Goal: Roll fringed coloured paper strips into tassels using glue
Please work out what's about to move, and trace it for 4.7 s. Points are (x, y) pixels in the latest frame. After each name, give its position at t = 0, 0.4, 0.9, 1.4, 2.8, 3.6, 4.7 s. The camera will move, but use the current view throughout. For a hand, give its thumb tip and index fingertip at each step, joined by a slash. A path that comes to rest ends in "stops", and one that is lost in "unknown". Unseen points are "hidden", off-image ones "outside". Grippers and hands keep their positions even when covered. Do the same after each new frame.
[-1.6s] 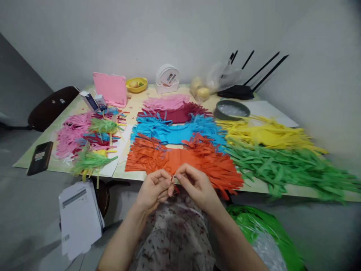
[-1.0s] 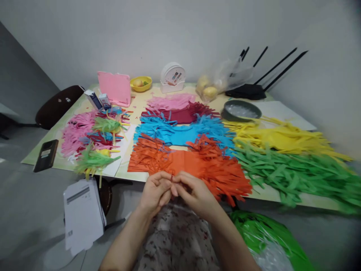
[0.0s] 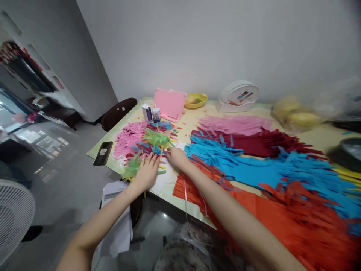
red threading needle with white ribbon: (168, 152) (164, 154) hidden hidden hidden (306, 164) (299, 172)
bunch of multicoloured paper tassels: (137, 162) (137, 162) (137, 162) (135, 157) (132, 143) (219, 208) (245, 200)
left hand: (156, 171)/(160, 159) (155, 162)/(161, 155) (154, 167)/(162, 156) (154, 167)/(161, 157) (133, 129)/(133, 128) (267, 181)/(257, 178) (299, 172)/(271, 164)
right hand: (167, 154)/(166, 152) (166, 159)/(162, 157) (162, 145)/(159, 146) (163, 145)/(160, 145) (163, 145)/(160, 139) (308, 172)/(295, 161) (311, 180)/(290, 181)

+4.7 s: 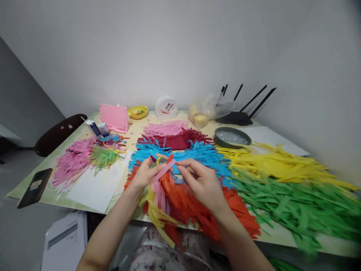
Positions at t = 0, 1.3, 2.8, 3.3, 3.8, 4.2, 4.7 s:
red threading needle with white ribbon: (175, 163) (171, 159) (174, 147) (171, 158) (173, 160) (196, 147) (173, 152)
bunch of multicoloured paper tassels: (164, 193) hidden (160, 179) (161, 181) (160, 187) (161, 182) (162, 192)
right hand: (178, 167)/(175, 170) (171, 161)/(169, 164) (173, 150)/(174, 150) (171, 159)/(174, 164) (171, 159)/(172, 160) (195, 148)/(195, 149) (171, 156)/(170, 160)

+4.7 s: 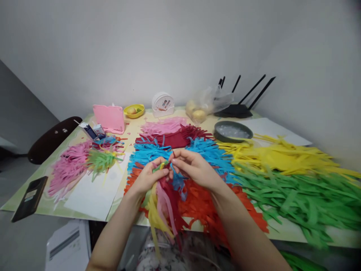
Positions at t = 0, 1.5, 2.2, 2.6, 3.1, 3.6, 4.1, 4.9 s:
red threading needle with white ribbon: (173, 154) (174, 168) (273, 135) (161, 159) (174, 155) (170, 167) (170, 167) (184, 158)
bunch of multicoloured paper tassels: (164, 199) (162, 196) (160, 184) (159, 195) (163, 197) (165, 198) (165, 199) (163, 192)
left hand: (172, 170)/(168, 169) (172, 167)/(168, 170) (158, 157)/(162, 160) (166, 172)/(171, 166) (171, 169)/(171, 167) (164, 164)/(163, 162) (166, 165)/(166, 163) (165, 165)/(168, 168)
right hand: (171, 159)/(170, 162) (174, 170)/(176, 170) (247, 140)/(253, 144) (166, 164)/(160, 164) (171, 158)/(174, 161) (171, 169)/(175, 175) (171, 168)/(175, 174) (186, 161)/(186, 160)

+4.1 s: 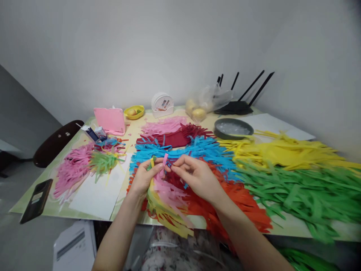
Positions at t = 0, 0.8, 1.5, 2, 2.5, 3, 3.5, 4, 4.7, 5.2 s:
red threading needle with white ribbon: (170, 166) (183, 157) (172, 160) (170, 169) (171, 169) (187, 163) (166, 171) (165, 171) (169, 166) (285, 115)
bunch of multicoloured paper tassels: (166, 197) (164, 188) (165, 194) (164, 193) (165, 192) (164, 194) (162, 197) (162, 196) (164, 199) (161, 191)
left hand: (166, 164)/(166, 162) (166, 164)/(168, 167) (169, 171)/(165, 171) (163, 166)/(162, 162) (164, 167)/(165, 164) (171, 172)/(174, 174) (157, 163)/(155, 166) (158, 164)/(157, 164) (166, 172)/(164, 176) (159, 173)/(161, 175)
right hand: (171, 167)/(175, 173) (185, 159)/(184, 158) (172, 164)/(172, 167) (172, 172)/(174, 175) (173, 170)/(175, 175) (190, 158)/(193, 160) (168, 174)/(166, 173) (167, 174)/(164, 175) (167, 172)/(166, 167) (254, 126)/(261, 125)

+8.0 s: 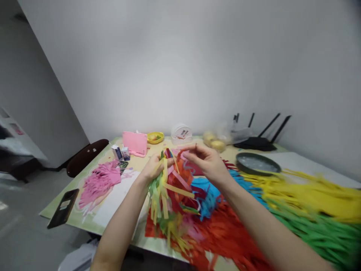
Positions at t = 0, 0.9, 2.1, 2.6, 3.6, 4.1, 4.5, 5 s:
red threading needle with white ribbon: (183, 151) (219, 187) (251, 171) (210, 179) (193, 182) (208, 175) (321, 157) (222, 171)
bunch of multicoloured paper tassels: (168, 184) (190, 206) (188, 205) (174, 201) (184, 204) (186, 204) (171, 190) (166, 193)
left hand: (179, 160)/(179, 160) (209, 191)/(199, 184) (199, 192)/(201, 192) (175, 175)/(169, 174) (192, 190)/(191, 194) (193, 192)/(195, 193) (171, 171)/(168, 168) (168, 173)/(164, 169)
right hand: (182, 154)/(181, 151) (224, 194)/(217, 190) (245, 174)/(246, 176) (215, 182)/(211, 181) (195, 184)/(194, 183) (207, 175)/(209, 177) (301, 159)/(317, 168) (226, 174)/(227, 174)

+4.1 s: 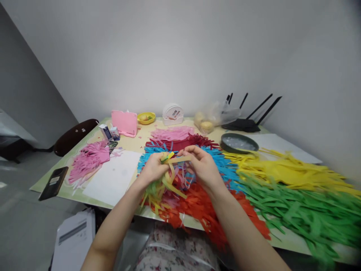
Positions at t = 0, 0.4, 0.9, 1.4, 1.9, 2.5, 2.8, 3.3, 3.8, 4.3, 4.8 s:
red threading needle with white ribbon: (185, 151) (286, 130) (198, 146) (168, 156) (172, 158) (285, 129) (180, 151) (168, 158) (170, 158) (172, 158) (254, 137)
bunch of multicoloured paper tassels: (167, 178) (155, 167) (150, 169) (159, 173) (161, 178) (139, 163) (150, 171) (157, 177) (157, 178) (161, 181) (149, 172)
left hand: (171, 167)/(172, 167) (153, 149)/(151, 146) (149, 150)/(147, 147) (165, 160)/(160, 154) (170, 164)/(170, 167) (140, 145)/(136, 142) (154, 154)/(150, 152) (160, 156)/(158, 153) (160, 156)/(159, 153) (163, 167)/(169, 167) (145, 151)/(147, 149)
right hand: (183, 151)/(186, 152) (269, 133)/(279, 141) (201, 149)/(202, 149) (170, 157)/(171, 160) (170, 158)/(171, 159) (262, 133)/(270, 135) (182, 152)/(182, 154) (169, 157)/(169, 160) (171, 159)/(172, 162) (169, 160)/(170, 160) (246, 137)/(252, 140)

